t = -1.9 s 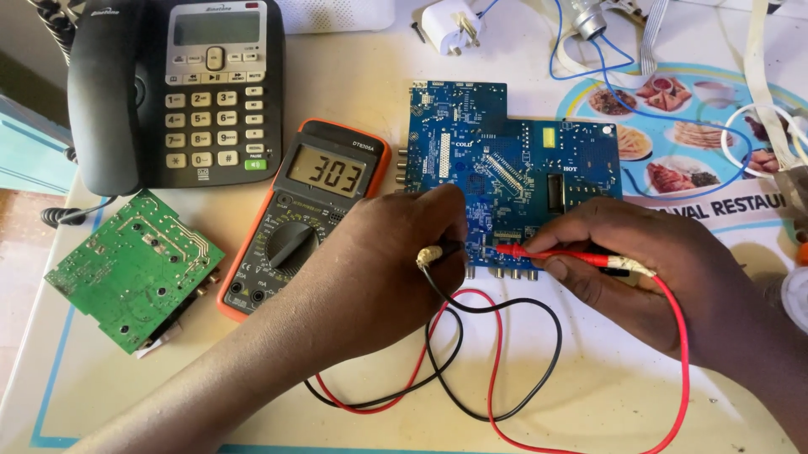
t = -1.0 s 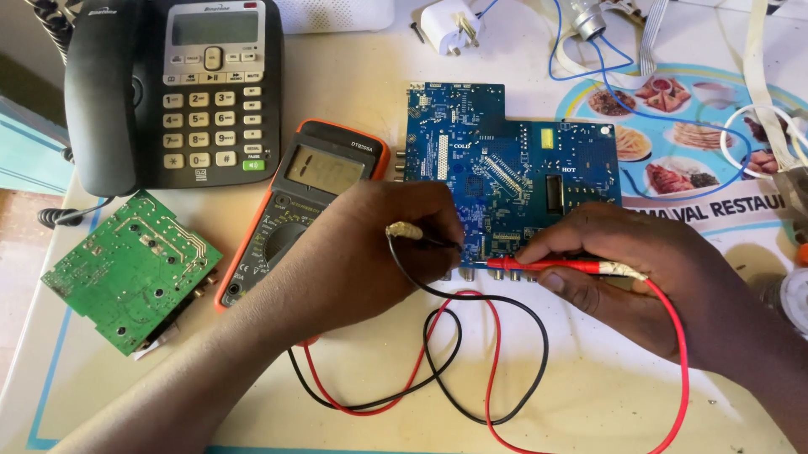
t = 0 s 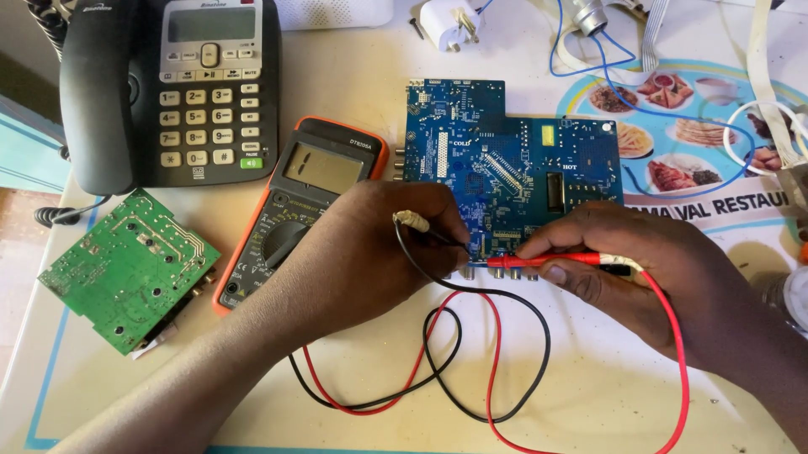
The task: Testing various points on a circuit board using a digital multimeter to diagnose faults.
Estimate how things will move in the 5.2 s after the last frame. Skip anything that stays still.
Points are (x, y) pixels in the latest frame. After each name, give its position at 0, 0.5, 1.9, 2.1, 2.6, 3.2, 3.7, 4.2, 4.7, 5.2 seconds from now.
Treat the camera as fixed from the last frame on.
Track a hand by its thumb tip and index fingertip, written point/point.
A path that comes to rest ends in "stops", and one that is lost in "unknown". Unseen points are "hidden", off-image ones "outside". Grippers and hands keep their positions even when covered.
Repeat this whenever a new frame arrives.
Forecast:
black multimeter probe: (437, 233) (437, 240) (437, 252) stops
left hand: (449, 253)/(458, 253) (435, 253)/(456, 261) (439, 264)/(458, 260) stops

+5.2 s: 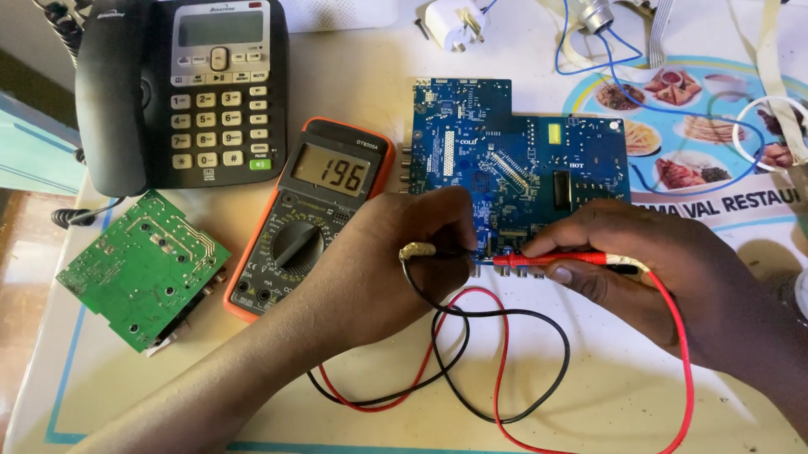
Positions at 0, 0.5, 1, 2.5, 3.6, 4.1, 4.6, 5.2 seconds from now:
red multimeter probe: (564, 259) (564, 258) (564, 257) (565, 259) (565, 259) (565, 259) (566, 259) (605, 232)
right hand: (551, 277)/(527, 257) (553, 277)/(527, 254) (550, 278)/(526, 253) (553, 273)/(528, 260) (552, 277)/(526, 259) (551, 278)/(528, 254) (551, 273)/(527, 259) (576, 242)/(579, 234)

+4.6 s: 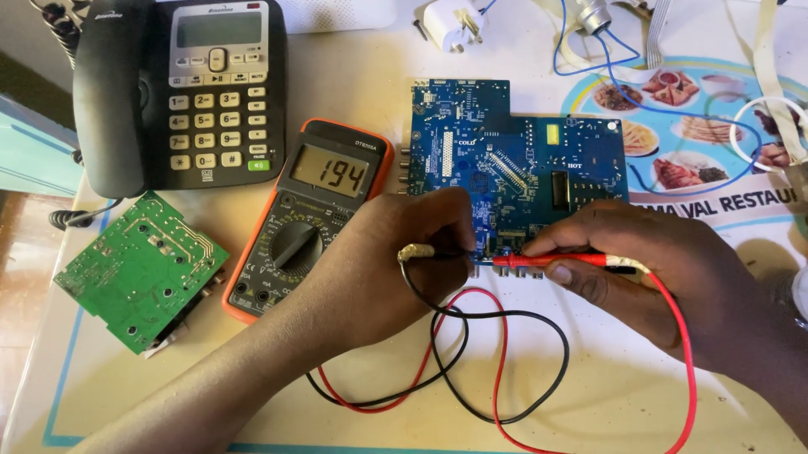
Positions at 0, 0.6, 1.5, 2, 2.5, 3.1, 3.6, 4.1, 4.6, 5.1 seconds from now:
red multimeter probe: (564, 259) (603, 232) (594, 238) (595, 237) (595, 238) (594, 238) (594, 237) (616, 234) stops
right hand: (549, 273)/(526, 259) (574, 241)/(577, 234) (571, 249)/(568, 241) (571, 248)/(567, 241) (567, 250)/(566, 235) (572, 249)/(565, 236) (571, 249)/(565, 240) (584, 241)/(587, 236) stops

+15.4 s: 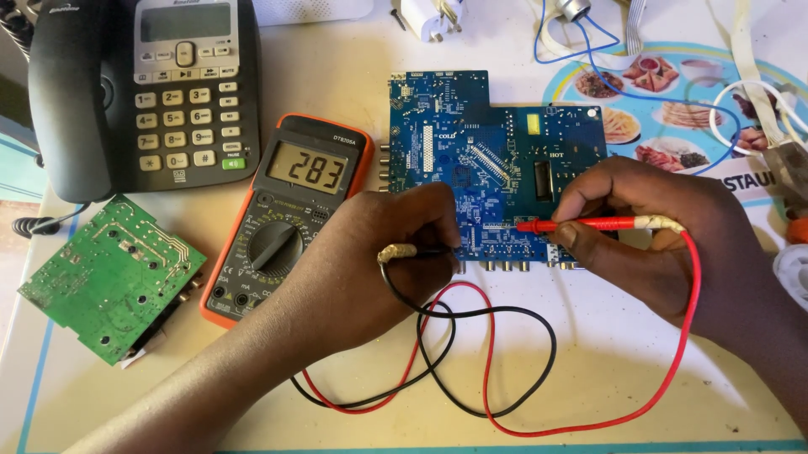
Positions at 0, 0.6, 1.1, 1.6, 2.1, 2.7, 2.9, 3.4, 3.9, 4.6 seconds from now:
red multimeter probe: (591, 224) (594, 224) (593, 225) (592, 224) (591, 225) (601, 206) (610, 185) (664, 142) (660, 158) (674, 115)
right hand: (561, 233)/(567, 230) (560, 232)/(568, 231) (561, 234)/(567, 230) (560, 233)/(568, 229) (561, 234)/(570, 226) (571, 212)/(569, 192) (583, 197)/(553, 177) (642, 156)/(603, 109) (617, 157)/(637, 138) (629, 137)/(651, 116)

